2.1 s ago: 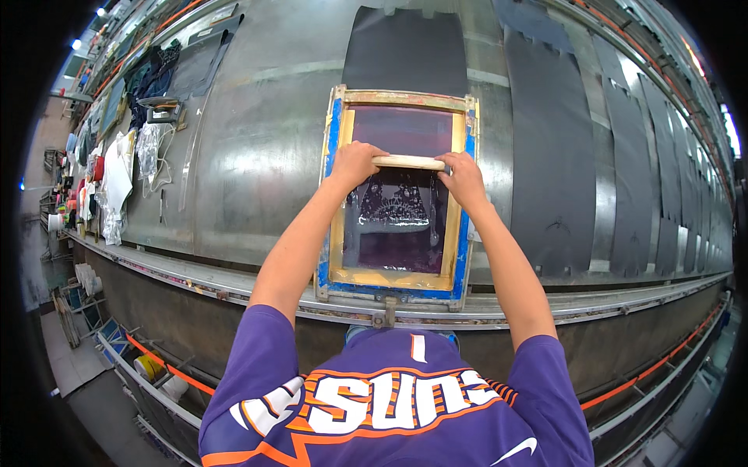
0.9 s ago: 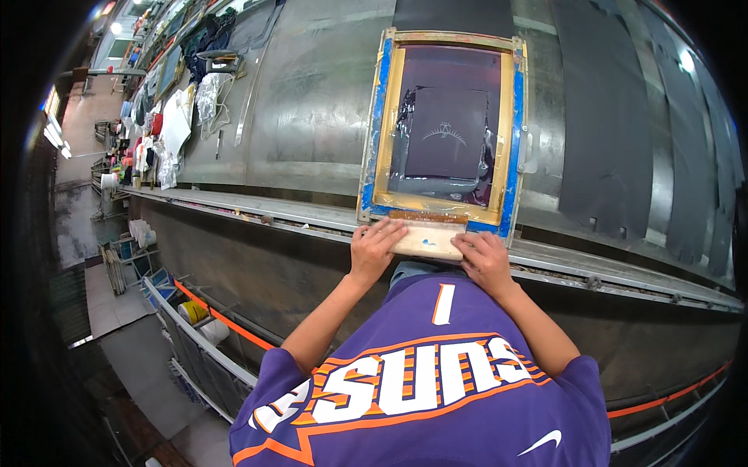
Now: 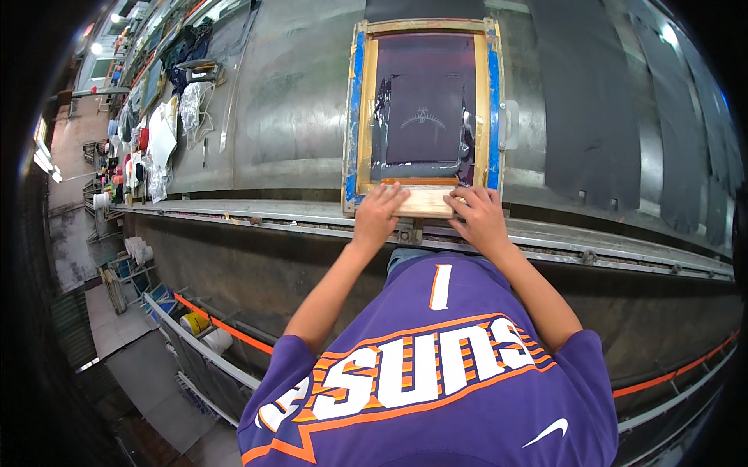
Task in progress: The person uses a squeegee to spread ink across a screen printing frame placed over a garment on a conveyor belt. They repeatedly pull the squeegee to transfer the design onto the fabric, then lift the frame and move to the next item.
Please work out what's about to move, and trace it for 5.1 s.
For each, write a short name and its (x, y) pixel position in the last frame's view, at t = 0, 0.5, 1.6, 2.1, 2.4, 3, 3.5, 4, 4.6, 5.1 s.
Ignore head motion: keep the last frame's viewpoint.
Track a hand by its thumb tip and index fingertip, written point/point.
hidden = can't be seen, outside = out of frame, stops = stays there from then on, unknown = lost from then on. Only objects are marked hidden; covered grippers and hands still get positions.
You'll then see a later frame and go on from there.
wooden squeegee: (423, 198) (422, 185) (419, 86) (420, 199) (413, 212) (285, 156) (174, 234) (194, 316) (191, 312) (168, 291)
blue-taped printing frame with purple mesh: (423, 114) (423, 114) (423, 114) (425, 114) (422, 115) (283, 127) (169, 197) (176, 276) (176, 289) (160, 268)
left hand: (394, 215)/(407, 190) (392, 188)/(400, 174) (399, 94)/(397, 82) (396, 214)/(411, 197) (379, 231)/(386, 211) (262, 173)/(291, 160) (170, 251)/(183, 240) (191, 325)/(200, 322) (188, 318)/(197, 317) (165, 296)/(173, 295)
right hand: (452, 222)/(448, 197) (454, 195)/(450, 176) (499, 112)/(503, 101) (510, 98)/(510, 92) (518, 96)/(515, 90) (539, 77)/(540, 53) (221, 136)/(226, 119) (163, 238)/(163, 235) (160, 260)/(157, 259) (151, 242)/(148, 238)

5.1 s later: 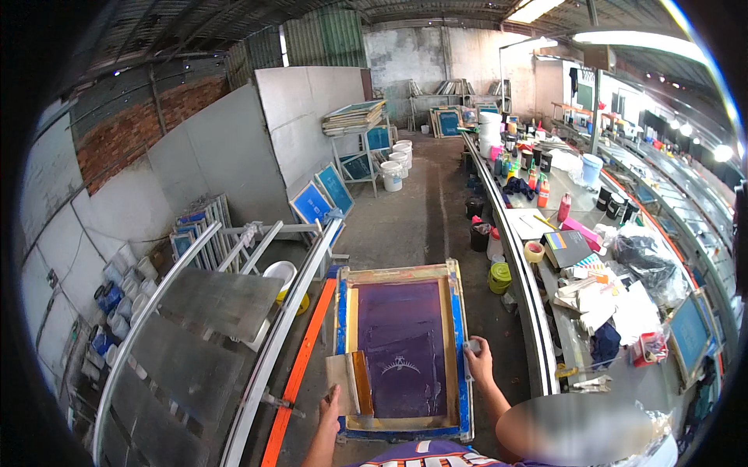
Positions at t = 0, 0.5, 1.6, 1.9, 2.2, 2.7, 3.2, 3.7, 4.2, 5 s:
wooden squeegee: (348, 384) (359, 318) (370, 220) (375, 188) (384, 174) (393, 160) (396, 146) (403, 142) (408, 140) (419, 130)
blue-taped printing frame with purple mesh: (400, 350) (392, 285) (395, 201) (397, 179) (407, 170) (412, 156) (412, 146) (417, 142) (419, 136) (431, 130)
left hand: (338, 384)/(339, 388) (351, 317)/(350, 327) (365, 216)/(365, 226) (371, 184)/(371, 194) (380, 170)/(379, 179) (390, 156)/(389, 164) (393, 143)/(393, 150) (401, 140)/(401, 145) (406, 138)/(406, 143) (418, 127)/(418, 132)
right hand: (466, 349)/(473, 337) (439, 270)/(443, 257) (420, 185)/(423, 180) (418, 165)/(422, 162) (428, 163)/(433, 161) (431, 149)/(434, 147) (430, 139)/(432, 137) (434, 138)/(436, 136) (432, 130)/(433, 128) (443, 124)/(445, 124)

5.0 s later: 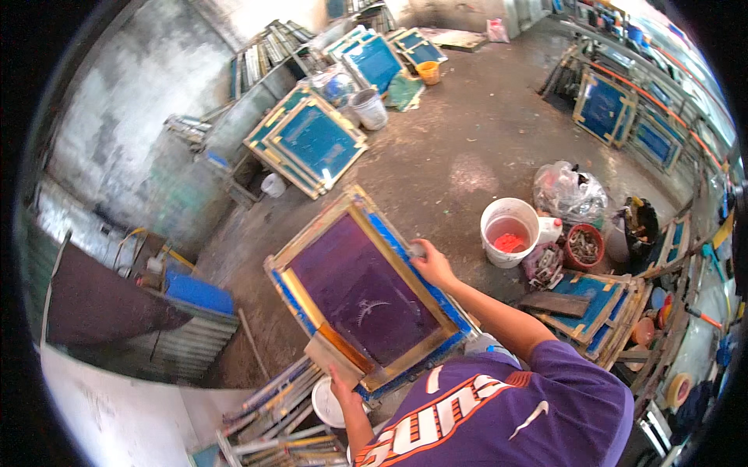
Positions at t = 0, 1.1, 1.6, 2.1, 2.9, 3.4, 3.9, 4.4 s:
wooden squeegee: (338, 356) (379, 127) (431, 88) (483, 57) (622, 85) (653, 141) (665, 165) (661, 150)
blue-taped printing frame with purple mesh: (365, 294) (425, 129) (468, 95) (520, 74) (638, 132) (640, 188) (640, 211) (637, 209)
left hand: (328, 364)/(338, 359) (369, 127)/(376, 131) (434, 79)/(438, 88) (476, 51)/(481, 60) (620, 77)/(619, 86) (657, 135)/(651, 142) (668, 159)/(662, 165) (665, 146)/(659, 150)
right hand: (412, 258)/(414, 240) (457, 109)/(467, 104) (499, 74)/(508, 71) (545, 62)/(553, 62) (635, 143)/(639, 150) (623, 182)/(623, 190) (622, 201)/(622, 208) (641, 189)/(644, 193)

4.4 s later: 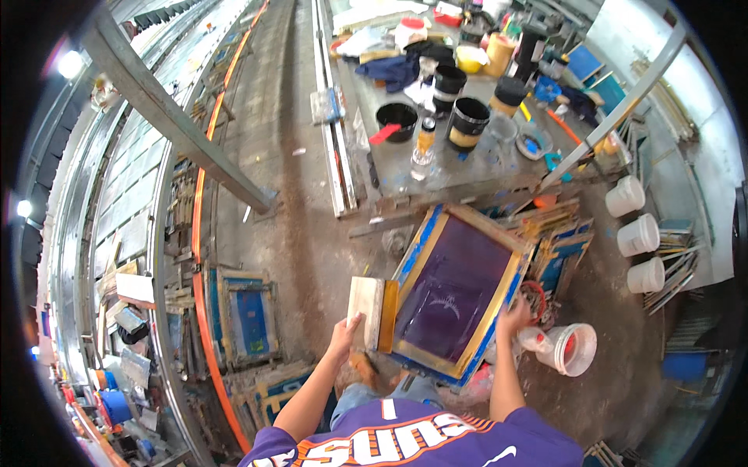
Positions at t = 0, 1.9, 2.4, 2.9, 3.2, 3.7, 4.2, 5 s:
wooden squeegee: (373, 314) (400, 273) (427, 256) (467, 291) (447, 312) (435, 329) (413, 285) (430, 327)
clear plastic bottle with black cap and yellow label: (423, 149) (474, 440) (476, 447) (474, 445) (473, 448) (477, 445) (476, 451) (485, 448)
left hand: (359, 311)/(365, 316) (397, 292)/(386, 283) (423, 275)/(415, 267) (450, 289)/(465, 284) (434, 305)/(447, 304) (413, 329)/(428, 322) (403, 303)/(400, 291) (408, 337)/(424, 327)
right hand: (513, 304)/(523, 297) (455, 432)/(472, 429) (459, 439)/(473, 438) (457, 440)/(471, 439) (457, 442)/(470, 441) (461, 440)/(475, 438) (460, 444)/(474, 442) (468, 441)/(482, 439)

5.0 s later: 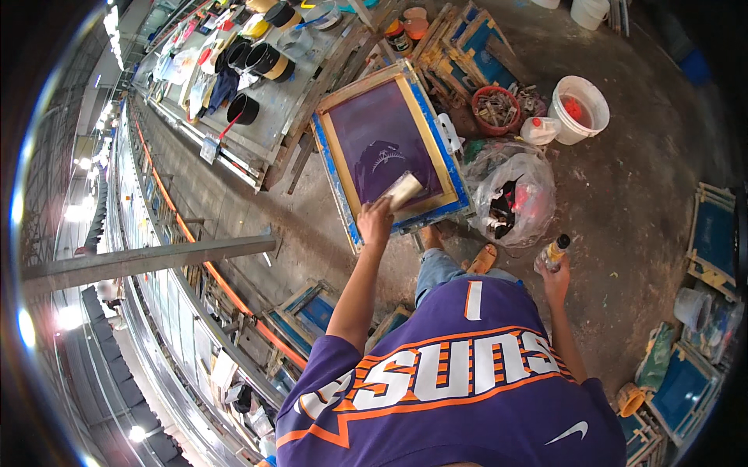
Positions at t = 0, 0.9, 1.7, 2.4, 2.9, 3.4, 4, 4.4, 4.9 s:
wooden squeegee: (399, 193) (381, 169) (348, 202) (425, 164) (375, 191) (359, 185) (343, 197) (396, 170) (354, 193)
clear plastic bottle with black cap and yellow label: (553, 253) (463, 184) (432, 187) (506, 187) (519, 201) (459, 187) (425, 190) (481, 184) (560, 216)
left hand: (391, 215)/(393, 197) (388, 182)/(384, 180) (356, 213)/(355, 211) (430, 180)/(424, 178) (381, 204)/(374, 204) (371, 199)/(366, 199) (354, 211)/(348, 209) (406, 182)/(398, 179) (367, 204)/(360, 204)
right hand: (539, 262)/(553, 248) (479, 192)/(461, 172) (436, 178)/(437, 175) (510, 205)/(517, 176) (522, 218)/(527, 187) (478, 189)/(464, 172) (436, 185)/(431, 178) (491, 200)/(493, 172) (547, 229)/(563, 209)

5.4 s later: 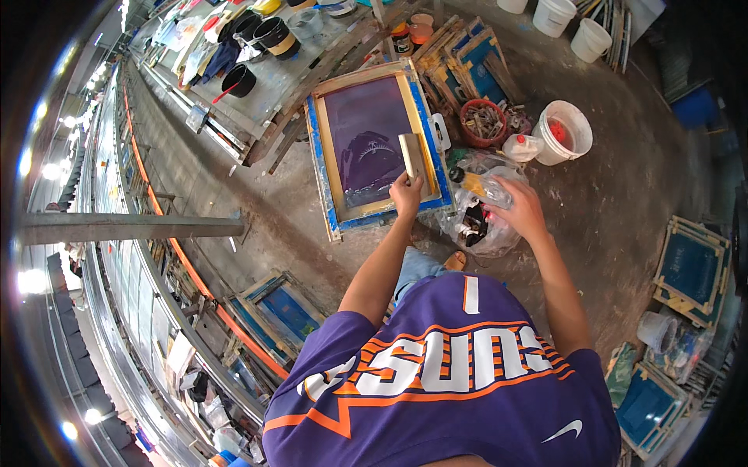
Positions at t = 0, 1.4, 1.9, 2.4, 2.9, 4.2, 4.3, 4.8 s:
wooden squeegee: (414, 162) (387, 160) (341, 177) (352, 177) (341, 186) (201, 180) (174, 197) (126, 226)
blue-taped printing frame with purple mesh: (374, 144) (374, 144) (374, 144) (374, 144) (374, 144) (242, 142) (197, 153) (124, 181)
clear plastic bottle with black cap and yellow label: (482, 188) (465, 187) (453, 136) (278, 75) (280, 79) hidden hidden hidden
left hand: (417, 176)/(409, 171) (394, 173)/(387, 172) (355, 195)/(350, 196) (350, 194)/(348, 196) (330, 193)/(335, 198) (183, 198)/(205, 185) (160, 215)/(176, 202) (121, 242)/(130, 234)
right hand: (490, 206)/(495, 177) (470, 205)/(477, 177) (448, 156)/(456, 126) (275, 92)/(277, 70) (342, 84)/(351, 59) (441, 40)/(436, 27) (348, 32)/(347, 22) (162, 90)/(165, 88)

